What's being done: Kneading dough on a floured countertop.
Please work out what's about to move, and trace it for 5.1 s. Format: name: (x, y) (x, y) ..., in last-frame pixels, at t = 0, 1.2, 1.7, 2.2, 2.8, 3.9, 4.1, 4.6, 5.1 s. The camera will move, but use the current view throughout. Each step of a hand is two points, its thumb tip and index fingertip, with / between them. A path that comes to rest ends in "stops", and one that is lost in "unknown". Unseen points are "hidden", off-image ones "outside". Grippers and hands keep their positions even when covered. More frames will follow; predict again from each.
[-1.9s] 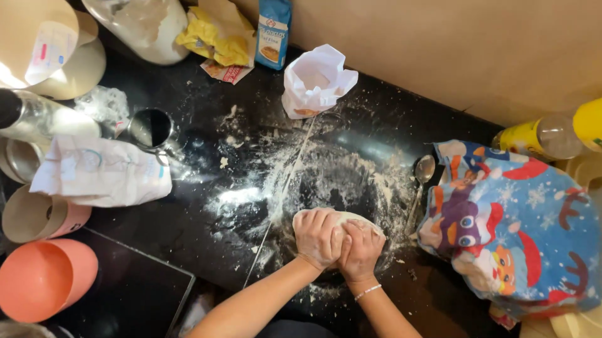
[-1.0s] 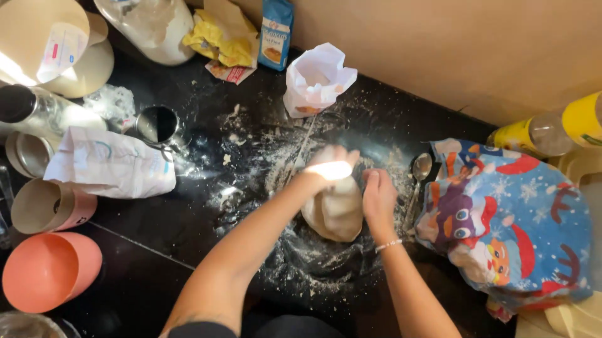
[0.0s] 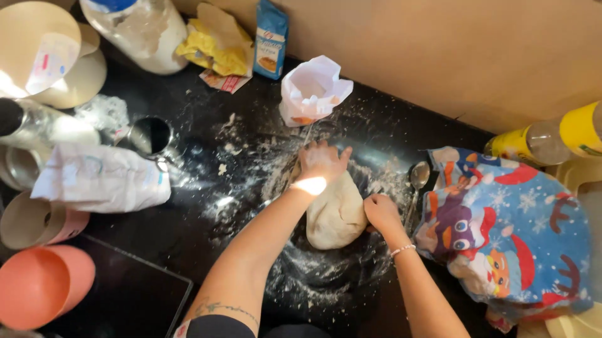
pale ball of dough: (335, 208) (339, 201) (333, 233) (336, 187) (334, 240) (327, 230) (330, 223) (346, 182) (334, 242)
left hand: (352, 149)/(336, 156) (361, 143)/(349, 152) (347, 250)/(334, 254) (367, 164)/(359, 160) (342, 254)/(332, 257) (349, 215)/(342, 231) (346, 237)/(334, 239) (374, 144)/(361, 146) (354, 247)/(341, 254)
right hand: (370, 190)/(369, 193) (374, 184)/(367, 196) (353, 224)/(353, 233) (371, 166)/(371, 172) (348, 251)/(352, 262) (354, 221)/(345, 207) (341, 239)/(339, 222) (376, 163)/(372, 168) (354, 240)/(342, 221)

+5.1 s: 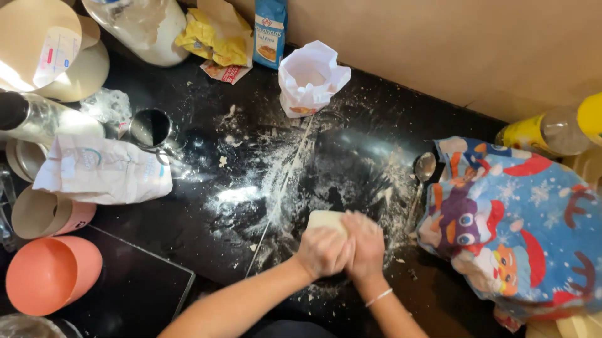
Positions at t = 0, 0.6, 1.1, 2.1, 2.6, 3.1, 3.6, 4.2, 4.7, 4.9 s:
pale ball of dough: (333, 235) (344, 181) (338, 215) (347, 194) (335, 201) (335, 184) (338, 182) (314, 197) (323, 188) (319, 183)
left hand: (353, 240)/(340, 247) (366, 157)/(356, 161) (337, 171)/(336, 181) (339, 213)/(315, 179) (329, 255)/(337, 220) (332, 262)/(333, 213) (302, 183)/(301, 186) (300, 199)/(287, 186) (298, 210)/(321, 170) (313, 204)/(314, 186)
right hand: (353, 233)/(341, 214) (378, 163)/(374, 165) (350, 177)/(347, 188) (354, 196)/(368, 166) (339, 223)/(342, 207) (322, 170)/(332, 180) (379, 139)/(374, 148) (309, 205)/(317, 206) (332, 226)/(354, 190) (344, 205)/(346, 194)

